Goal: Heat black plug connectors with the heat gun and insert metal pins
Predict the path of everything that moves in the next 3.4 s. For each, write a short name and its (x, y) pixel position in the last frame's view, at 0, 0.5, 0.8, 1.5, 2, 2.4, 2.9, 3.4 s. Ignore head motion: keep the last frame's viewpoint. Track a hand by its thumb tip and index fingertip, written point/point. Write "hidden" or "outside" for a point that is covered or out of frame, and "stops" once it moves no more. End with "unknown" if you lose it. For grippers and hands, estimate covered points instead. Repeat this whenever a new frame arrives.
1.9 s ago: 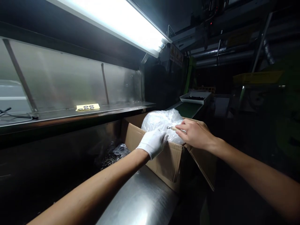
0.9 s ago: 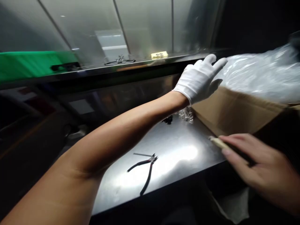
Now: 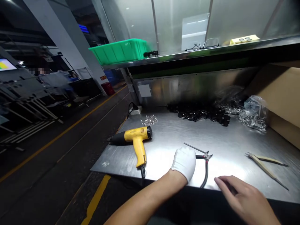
black and red pliers: (206, 160) (220, 155) (227, 152) (237, 151) (226, 161) (210, 167) (212, 165) (219, 165)
black plug connector: hidden hidden hidden hidden (207, 136) (200, 149) (205, 151) (212, 150)
left hand: (189, 156)/(192, 156) (201, 165)/(204, 166) (212, 164)/(215, 166) (198, 118)/(198, 116) (205, 140)/(207, 134) (198, 155)/(198, 147) (199, 156)/(208, 153) (204, 147)/(207, 146)
right hand: (219, 183)/(221, 182) (223, 175)/(212, 166) (226, 166)/(215, 154) (241, 163)/(226, 154) (241, 179)/(219, 166) (219, 181)/(203, 173) (218, 180)/(207, 178) (226, 177)/(214, 173)

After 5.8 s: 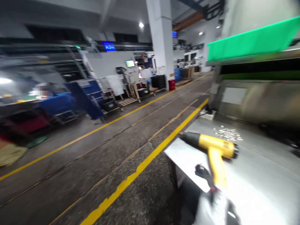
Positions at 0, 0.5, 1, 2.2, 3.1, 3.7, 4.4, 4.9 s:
black and red pliers: hidden (186, 151) (180, 155) (254, 167) (259, 165) stops
black plug connector: hidden (182, 142) (176, 145) (265, 170) (276, 169) (277, 169) stops
yellow heat gun: (212, 144) (212, 144) (232, 153) hidden hidden hidden hidden hidden

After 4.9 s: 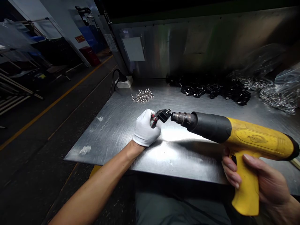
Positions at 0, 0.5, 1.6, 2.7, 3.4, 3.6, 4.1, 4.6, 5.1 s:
black and red pliers: (155, 119) (155, 120) (156, 120) (156, 120) (156, 119) (156, 119) (156, 120) (155, 119) (146, 114)
black plug connector: (165, 115) (165, 115) (167, 116) (168, 116) (168, 117) (168, 117) (168, 116) (167, 115) (147, 104)
left hand: (154, 123)/(154, 122) (155, 122)/(154, 120) (154, 123)/(155, 121) (153, 122)/(154, 120) (154, 122)/(154, 120) (154, 122)/(154, 120) (153, 122)/(154, 120) (154, 121)/(156, 118) (157, 114)/(157, 115)
right hand: (243, 156)/(227, 154) (244, 157)/(228, 154) (246, 156)/(229, 153) (247, 157)/(230, 154) (246, 156)/(230, 153) (246, 156)/(230, 153) (246, 155)/(229, 153) (244, 156)/(228, 153) (237, 153)/(225, 152)

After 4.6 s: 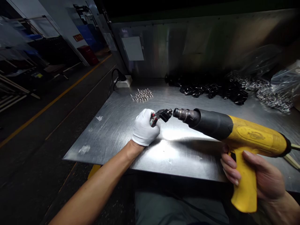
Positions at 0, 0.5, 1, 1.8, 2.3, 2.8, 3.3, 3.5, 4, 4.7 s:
black and red pliers: (155, 119) (145, 114) (152, 138) (153, 137) stops
black plug connector: (166, 115) (146, 104) (157, 125) (160, 126) stops
yellow heat gun: (245, 133) (238, 135) (238, 137) (244, 139) stops
left hand: (153, 121)/(155, 118) (156, 114)/(156, 115) (155, 161)/(150, 163) (148, 160)/(147, 161) (149, 160)/(149, 158) stops
right hand: (241, 154)/(226, 152) (234, 152)/(223, 151) (233, 155)/(222, 155) (239, 158)/(224, 156) stops

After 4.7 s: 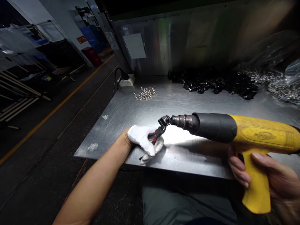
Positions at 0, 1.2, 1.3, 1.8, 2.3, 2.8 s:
left hand: (154, 157)/(155, 153) (160, 155)/(155, 155) (160, 155)/(155, 156) (159, 155)/(153, 155) (157, 157)/(153, 156) (154, 158)/(150, 157)

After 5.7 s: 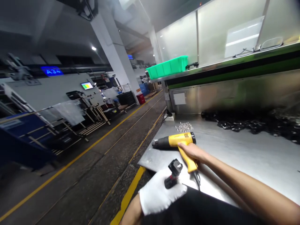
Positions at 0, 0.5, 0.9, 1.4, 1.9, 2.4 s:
black and red pliers: (171, 181) (202, 171) (207, 164) (211, 157) (212, 158) (214, 159)
black plug connector: (176, 167) (205, 162) (211, 161) (218, 161) (219, 165) (220, 167)
metal hex key: hidden outside outside (276, 162) (275, 165) (276, 167)
left hand: (189, 188)/(180, 191) (219, 178)/(214, 181) unknown
right hand: (178, 146)/(179, 148) (248, 162)/(248, 159) outside (268, 167)/(266, 168) (268, 169)/(266, 172) (271, 173)/(271, 176)

